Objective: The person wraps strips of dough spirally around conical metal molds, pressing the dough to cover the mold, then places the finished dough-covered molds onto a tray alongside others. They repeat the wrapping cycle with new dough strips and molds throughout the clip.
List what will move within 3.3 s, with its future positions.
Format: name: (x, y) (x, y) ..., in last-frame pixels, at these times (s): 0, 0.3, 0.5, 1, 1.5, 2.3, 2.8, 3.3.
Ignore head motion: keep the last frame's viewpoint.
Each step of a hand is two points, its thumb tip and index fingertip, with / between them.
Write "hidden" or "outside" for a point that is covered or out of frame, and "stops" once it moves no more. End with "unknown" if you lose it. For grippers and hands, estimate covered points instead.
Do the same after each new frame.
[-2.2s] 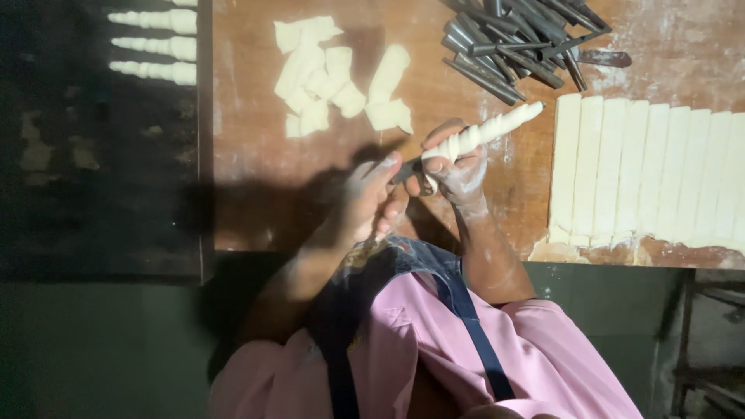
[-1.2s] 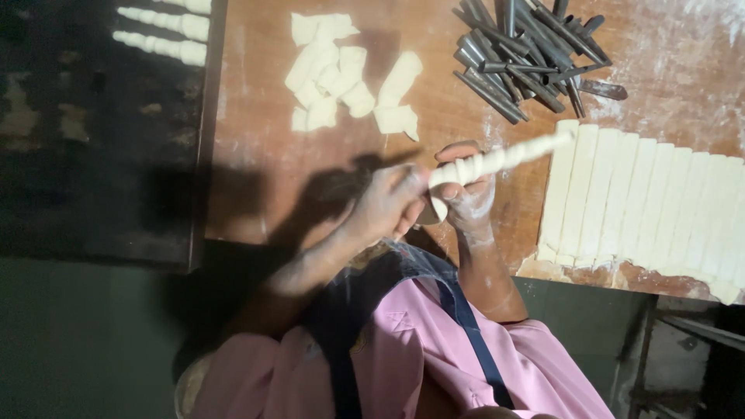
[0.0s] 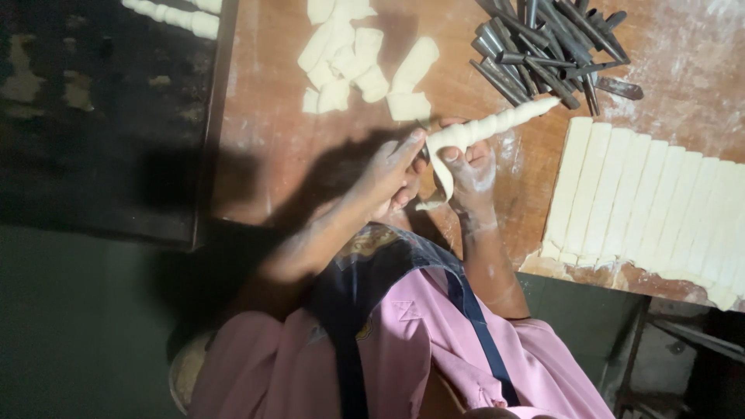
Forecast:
dough-wrapped cone mold: (487, 126) (476, 125) (480, 128) (487, 143) (407, 125) (385, 119) (359, 115) (239, 109)
small dough scrap: hidden hidden hidden hidden hidden (438, 169) (442, 160) (446, 151)
left hand: (418, 133)/(421, 165) (436, 167)/(431, 127) (434, 172)/(432, 141) (405, 148)/(409, 178) (407, 167)/(411, 146) (396, 167)/(409, 138) (388, 168)/(393, 128) (183, 96)/(150, 68)
right hand: (450, 149)/(446, 122) (467, 136)/(441, 131) (469, 145)/(442, 139) (432, 177)/(437, 136) (407, 182)/(417, 150) (435, 169)/(433, 148) (416, 186)/(425, 152) (301, 138)/(305, 127)

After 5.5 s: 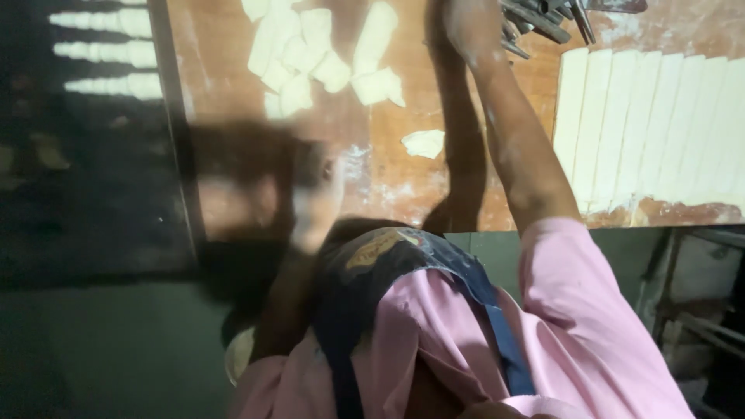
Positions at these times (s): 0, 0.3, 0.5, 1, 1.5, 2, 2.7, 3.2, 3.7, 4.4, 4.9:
metal cone mold: hidden hidden (384, 82) (409, 143) (433, 149) (369, 155) (275, 164) (223, 176) (256, 170) (160, 181) (234, 192)
long dough strip: (569, 122) (569, 122) (569, 122) (542, 136) (578, 161) (459, 202) (314, 148) (254, 167) (279, 167) (377, 174) (390, 198)
short dough strip: hidden hidden hidden hidden hidden hidden (398, 160) (475, 144) (499, 153) stops
left hand: (335, 159)/(330, 147) (362, 151)/(358, 140) (387, 141)/(379, 114) (395, 113)/(400, 105) (446, 152)/(454, 139) (416, 182)/(427, 139) (297, 168)/(308, 162) (235, 169)/(250, 154) (276, 194)/(271, 151) (183, 183)/(182, 171) (249, 197)/(239, 191)

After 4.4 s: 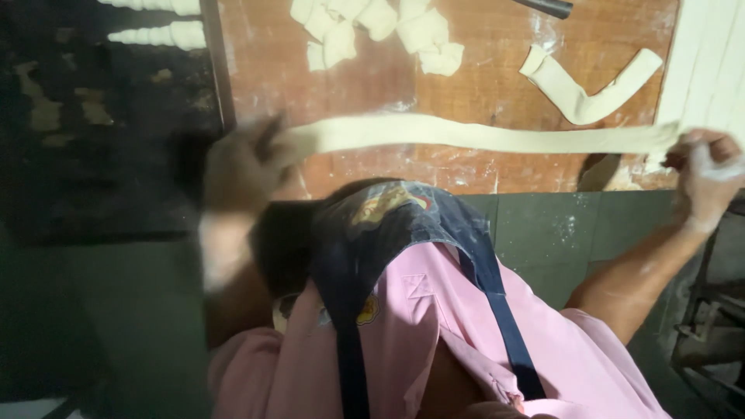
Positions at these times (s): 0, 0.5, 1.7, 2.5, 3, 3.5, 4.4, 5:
metal cone mold: (268, 137) (345, 146) (389, 149) (427, 144) (441, 129) (453, 112) (460, 96) (491, 72)
long dough strip: (466, 135) (519, 157) (549, 164) (602, 176) (596, 180) (588, 182) (494, 144) (496, 106)
left hand: (291, 139)/(286, 128) (361, 152)/(349, 146) (384, 128)/(390, 160) (416, 155)/(419, 154) (420, 153)/(434, 160) (435, 151)/(419, 130) (392, 145)/(416, 156) (423, 144)/(412, 131)
right hand: (689, 145)/(687, 142) (362, 162)/(353, 127) (401, 146)/(390, 119) (425, 139)/(423, 113) (428, 141)/(429, 114) (432, 124)/(439, 96) (430, 142)/(427, 105) (440, 113)/(442, 78)

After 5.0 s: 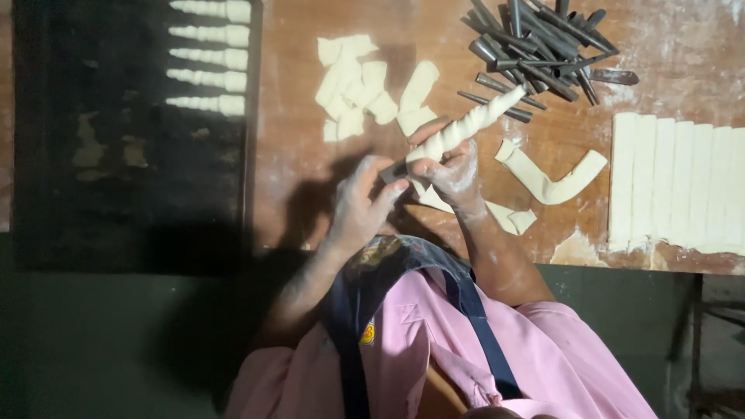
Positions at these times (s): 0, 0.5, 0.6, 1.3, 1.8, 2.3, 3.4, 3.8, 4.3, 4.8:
metal cone mold: (454, 134) (460, 136) (459, 132) (461, 127) (457, 129) (442, 138) (385, 153) (351, 146) (320, 153) (325, 199)
long dough strip: (448, 140) (455, 140) (455, 136) (457, 130) (454, 132) (441, 140) (383, 156) (351, 149) (320, 153) (325, 199)
left hand: (400, 181)/(392, 174) (388, 166)/(401, 192) (391, 164)/(400, 183) (405, 173)/(405, 176) (405, 181)/(395, 163) (404, 183)/(391, 160) (379, 193)/(377, 175) (368, 193)/(364, 167) (351, 193)/(346, 170) (364, 233)/(360, 199)
right hand: (415, 162)/(418, 140) (410, 177)/(412, 147) (416, 173)/(413, 146) (423, 168)/(412, 142) (428, 164)/(413, 145) (425, 154)/(405, 147) (382, 205)/(391, 196) (377, 191)/(382, 187) (365, 207)/(351, 160) (381, 192)/(346, 190)

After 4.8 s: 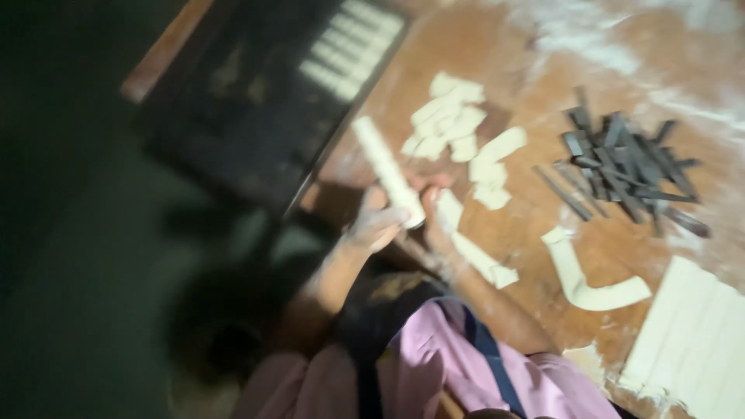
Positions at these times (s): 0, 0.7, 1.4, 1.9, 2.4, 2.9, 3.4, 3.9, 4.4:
metal cone mold: (388, 172) (446, 204) (339, 129) (292, 86) (303, 81) stops
long dough strip: (388, 172) (446, 204) (339, 129) (292, 86) (303, 81) stops
metal cone mold: hidden hidden hidden hidden hidden hidden hidden (401, 99) (395, 152)
dough strip offcut: (475, 251) (475, 251) (475, 251) (475, 251) (475, 251) (475, 251) (475, 251) (475, 251) (473, 271)
left hand: (407, 211)/(417, 183) (461, 239)/(464, 207) (318, 119)/(299, 89) (286, 97)/(277, 84) (285, 95)/(281, 83) (285, 90)/(284, 75) (304, 74)/(306, 64) (413, 96)/(421, 76) (388, 159)/(388, 144)
right hand: (433, 193)/(403, 182) (461, 248)/(473, 232) (382, 180)/(386, 169) (331, 123)/(339, 116) (343, 115)/(346, 105) (405, 108)/(407, 103) (575, 151)/(578, 139) (447, 135)/(453, 131) (450, 195)/(461, 187)

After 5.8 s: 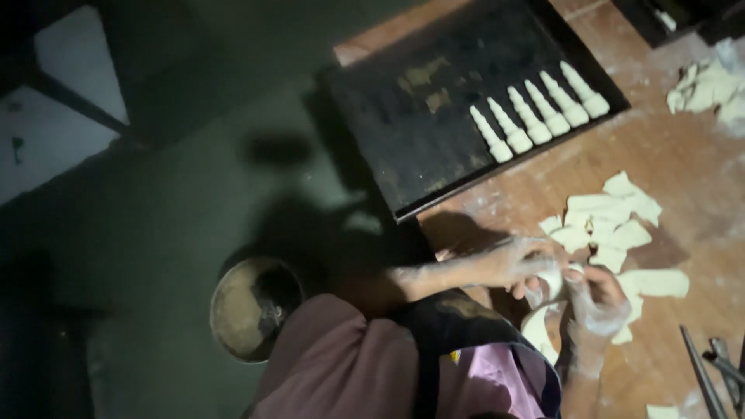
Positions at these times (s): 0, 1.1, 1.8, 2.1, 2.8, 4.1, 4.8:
metal cone mold: hidden (607, 301) (629, 296) (646, 299) (658, 292) (656, 299) (641, 302)
dough strip offcut: (544, 310) (641, 302) (649, 295) (667, 300) (670, 294) (652, 299) (630, 299)
left hand: (554, 265)/(557, 264) (567, 298)/(562, 312) (552, 294)/(554, 307) (563, 294)/(563, 288) (567, 290)/(563, 275) (570, 294)/(576, 281) (562, 279)/(560, 290)
right hand: (570, 272)/(573, 272) (637, 306)/(631, 288) (629, 306)/(629, 282) (640, 304)/(637, 283) (626, 286)/(629, 274) (598, 293)/(601, 272) (589, 296)/(593, 275)

